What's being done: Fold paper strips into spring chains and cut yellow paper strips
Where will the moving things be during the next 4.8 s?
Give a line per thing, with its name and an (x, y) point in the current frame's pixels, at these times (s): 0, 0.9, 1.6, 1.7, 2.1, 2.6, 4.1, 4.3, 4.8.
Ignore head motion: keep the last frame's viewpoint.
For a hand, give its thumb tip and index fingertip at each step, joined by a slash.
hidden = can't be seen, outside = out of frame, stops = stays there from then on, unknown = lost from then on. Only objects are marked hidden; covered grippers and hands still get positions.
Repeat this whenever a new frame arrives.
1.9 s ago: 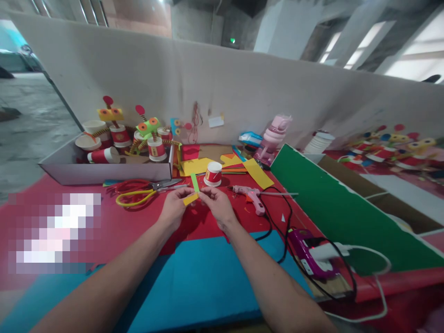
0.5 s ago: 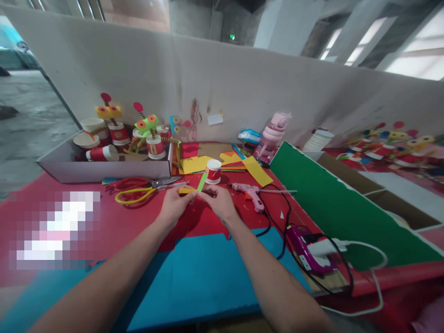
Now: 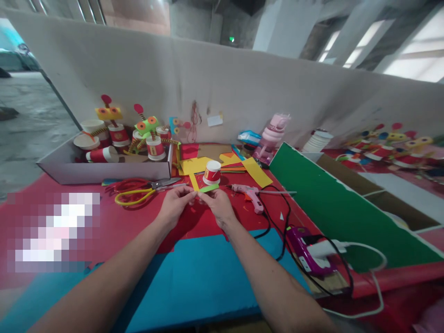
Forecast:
right hand: (198, 192)/(198, 193) (200, 191)/(200, 189) (198, 192)/(198, 189) (198, 192)/(199, 189) (203, 187)/(204, 186) (199, 191)/(199, 189) (199, 191)/(200, 190) (199, 191)/(198, 190) (202, 191)/(204, 188)

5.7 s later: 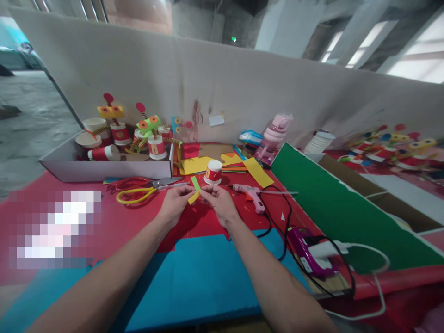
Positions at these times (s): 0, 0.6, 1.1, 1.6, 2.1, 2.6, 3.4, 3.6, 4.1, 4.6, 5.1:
green and yellow folded paper strips: (197, 191) (198, 188) (200, 190) (205, 186) (198, 187) stops
right hand: (200, 191)/(201, 189) (202, 189)/(203, 188) (201, 191)/(200, 191) (209, 185)/(208, 184) (199, 190)/(202, 190) (200, 190)/(201, 190) (204, 191)/(203, 186) (200, 192)/(201, 188) stops

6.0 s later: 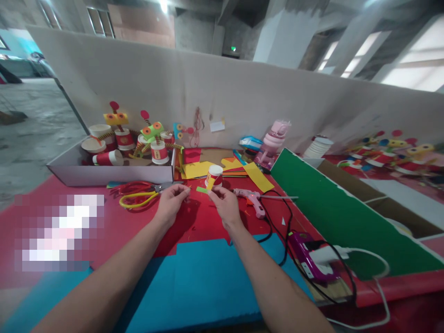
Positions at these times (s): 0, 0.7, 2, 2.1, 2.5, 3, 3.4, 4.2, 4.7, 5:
green and yellow folded paper strips: (207, 189) (203, 193) (201, 193) (201, 193) (199, 192) (200, 194) (201, 192) (200, 191) (197, 195) (202, 191)
left hand: (193, 189)/(190, 193) (201, 194)/(198, 195) (202, 195)/(199, 198) (201, 194)/(198, 198) (200, 193)/(197, 195) (201, 195)/(199, 197) (201, 194)/(197, 197) (200, 193)/(197, 196) (201, 195)/(198, 197) (196, 187)/(201, 193)
right hand: (209, 190)/(207, 190) (202, 193)/(202, 193) (204, 191)/(203, 195) (207, 189)/(207, 193) (206, 192)/(202, 191) (202, 193)/(201, 192) (201, 191)/(199, 198) (202, 192)/(200, 192) (199, 194)/(199, 192) (205, 190)/(203, 190)

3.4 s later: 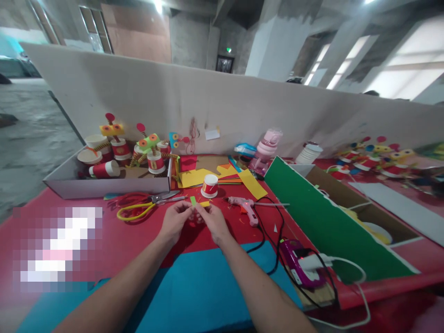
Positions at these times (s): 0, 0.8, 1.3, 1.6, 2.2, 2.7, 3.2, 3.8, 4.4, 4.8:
right hand: (196, 204)/(195, 210) (198, 205)/(196, 204) (195, 207)/(195, 204) (200, 203)/(199, 202) (198, 208)/(197, 206) (197, 206)/(198, 204) (198, 205)/(198, 205) (210, 197)/(208, 200) (197, 206)/(199, 205) (196, 207)/(197, 206)

